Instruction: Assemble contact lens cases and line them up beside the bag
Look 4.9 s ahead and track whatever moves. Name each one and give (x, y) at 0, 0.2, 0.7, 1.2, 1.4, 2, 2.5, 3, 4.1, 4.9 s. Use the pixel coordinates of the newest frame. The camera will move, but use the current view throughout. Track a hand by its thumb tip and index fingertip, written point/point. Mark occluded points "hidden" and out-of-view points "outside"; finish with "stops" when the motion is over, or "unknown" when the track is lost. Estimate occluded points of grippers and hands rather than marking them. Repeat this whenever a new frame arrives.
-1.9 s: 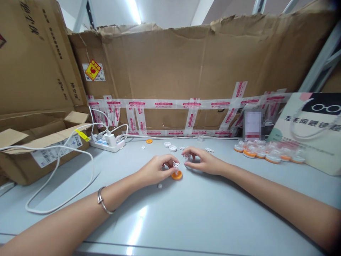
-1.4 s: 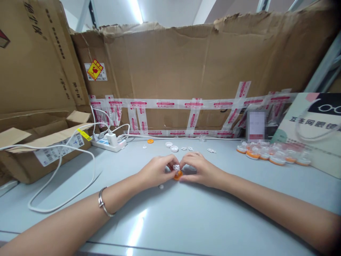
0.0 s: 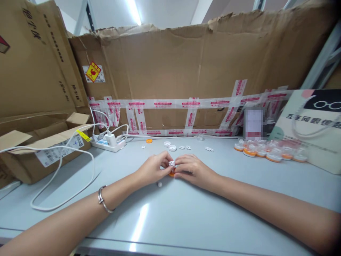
white lens basket holder: (172, 164) (171, 163) (169, 156) (161, 151) (162, 151) (159, 154) (159, 151) (161, 156) stops
small white gear: hidden hidden hidden (158, 166) (158, 166) (158, 166) (158, 166) (158, 166) (157, 166) (174, 174)
left hand: (174, 168)/(174, 165) (173, 167)/(173, 164) (171, 160)/(169, 157) (166, 156)/(163, 152) (165, 155)/(164, 153) (160, 158)/(160, 156) (159, 155)/(160, 154) (162, 160)/(162, 159) (156, 165)/(158, 168) (169, 175)/(173, 179)
right hand: (176, 176)/(174, 175) (176, 175)/(173, 176) (176, 175)/(173, 175) (175, 171)/(173, 170) (173, 168)/(170, 165) (176, 170)/(176, 172) (180, 174)/(180, 179) (181, 176)/(182, 178) (176, 181)/(174, 174) (176, 182)/(176, 175)

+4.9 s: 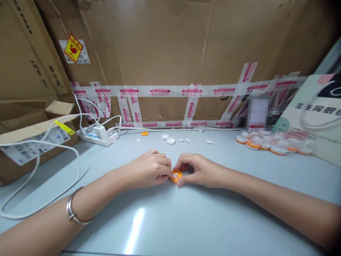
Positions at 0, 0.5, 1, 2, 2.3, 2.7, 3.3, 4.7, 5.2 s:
round white gear cover: (170, 141) (170, 141) (170, 141) (170, 141) (170, 141) (170, 141) (170, 141) (173, 153) (173, 158)
small white gear: (156, 183) (157, 183) (161, 180) (172, 175) (171, 176) (171, 175) (170, 174) hidden hidden
left hand: (167, 176)/(172, 180) (156, 187)/(159, 184) (162, 184)/(163, 180) (174, 175)/(172, 165) (178, 183)/(175, 174) (178, 183)/(176, 175) (178, 183)/(176, 174) (167, 146)/(172, 150) (171, 157)/(170, 161)
right hand: (176, 186)/(176, 175) (177, 188)/(170, 168) (178, 156)/(177, 157) (181, 167)/(180, 170) (181, 174)/(184, 180) (182, 176)/(183, 182) (182, 178)/(183, 182) (178, 155)/(178, 155) (176, 154)/(177, 157)

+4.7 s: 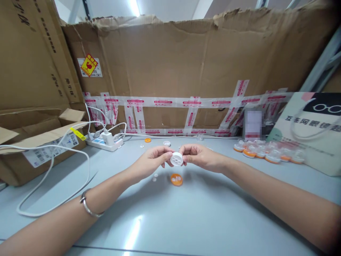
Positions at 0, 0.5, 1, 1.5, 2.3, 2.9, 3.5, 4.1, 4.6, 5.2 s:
white lens basket holder: (160, 160) (160, 160) (160, 160) (160, 160) (160, 160) (160, 160) (160, 160) (160, 163) (173, 166) (174, 169)
round white gear cover: (177, 159) (177, 163) (166, 147) (172, 165) (177, 175) stops
left hand: (173, 153)/(177, 156) (176, 162)/(175, 165) (164, 147)/(164, 146) (173, 163)/(170, 164) (174, 179)/(177, 183) (174, 180)/(177, 188) (159, 158)/(159, 160) (161, 165)/(162, 164) (172, 166)/(178, 167) (176, 173)/(183, 170)
right hand: (182, 160)/(182, 160) (181, 159)/(181, 162) (185, 184)/(183, 168) (181, 189)/(179, 176) (177, 186)/(178, 176) (179, 186)/(176, 179) (178, 185)/(176, 177) (179, 185)/(176, 176) (178, 184)/(174, 174) (177, 184)/(177, 177)

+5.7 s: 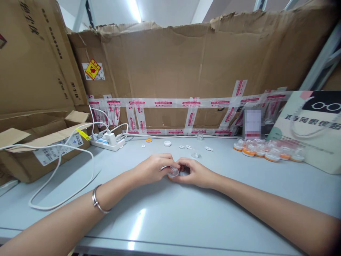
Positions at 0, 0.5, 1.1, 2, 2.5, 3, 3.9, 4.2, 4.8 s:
clear plastic case cup: (196, 155) (196, 155) (196, 155) (196, 155) (196, 155) (196, 155) (171, 166) (171, 165) (173, 161)
left hand: (172, 169)/(180, 170) (170, 171)/(178, 173) (169, 170)/(178, 170) (137, 144)/(141, 144) (138, 143)/(141, 142) (150, 142)/(152, 144) (173, 180)/(172, 169) (173, 181)/(169, 172) (175, 172)/(174, 168)
right hand: (173, 179)/(175, 175) (172, 180)/(175, 176) (169, 181)/(172, 176) (177, 166)/(175, 158) (205, 137)/(202, 133) (188, 147)/(189, 144) (174, 168)/(163, 161) (172, 170)/(168, 167) (175, 164)/(173, 160)

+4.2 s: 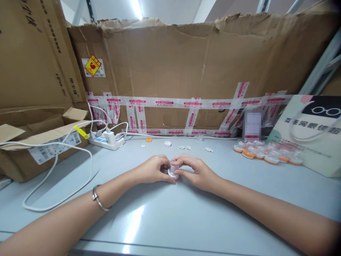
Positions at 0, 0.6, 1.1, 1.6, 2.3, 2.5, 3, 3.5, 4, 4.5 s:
orange case cap: (173, 177) (173, 173) (175, 164) (181, 171) (177, 162) (177, 160) (177, 164) (218, 140) hidden hidden
white lens basket holder: (174, 169) (175, 165) (180, 157) (184, 161) (181, 154) (183, 154) (183, 156) (219, 135) hidden hidden
round white gear cover: (173, 174) (174, 169) (177, 161) (182, 167) (179, 159) (179, 158) (179, 161) (218, 138) hidden hidden
clear plastic case cup: (174, 167) (176, 162) (182, 152) (186, 158) (184, 152) (186, 151) (186, 153) (220, 133) hidden hidden
left hand: (177, 183)/(172, 174) (179, 174)/(177, 170) (182, 163)/(186, 160) (185, 168)/(189, 169) (182, 161)/(178, 154) (184, 162)/(173, 154) (187, 170)/(175, 157) (182, 162)/(178, 152) (143, 139)/(146, 138) (148, 148)/(150, 150)
right hand: (176, 172)/(172, 169) (179, 165)/(177, 162) (185, 156)/(184, 152) (189, 160)/(189, 156) (186, 158)/(184, 148) (186, 158)/(188, 149) (185, 160)/(188, 152) (214, 140)/(214, 133) (231, 148)/(231, 143) (216, 139)/(215, 137)

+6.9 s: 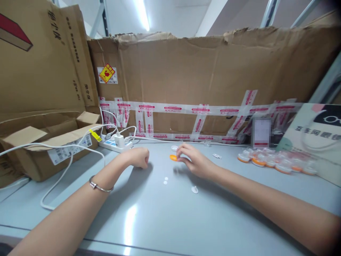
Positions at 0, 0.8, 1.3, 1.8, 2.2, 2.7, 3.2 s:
orange case cap: (174, 157) (196, 187) (194, 189) (195, 189) (191, 188) stops
small white gear: hidden (180, 166) (186, 173) (193, 180) (199, 186) stops
left hand: (143, 166)/(145, 167) (177, 167)/(178, 170) (198, 184)/(199, 187) (200, 187)/(200, 188) (197, 187)/(198, 188) (197, 189)/(202, 189) (195, 189)/(202, 191)
right hand: (179, 157)/(177, 160) (207, 188)/(205, 193) (206, 186)/(203, 192) (206, 188)/(203, 193) (204, 190)/(199, 193) (206, 191)/(199, 191) (205, 191)/(196, 189)

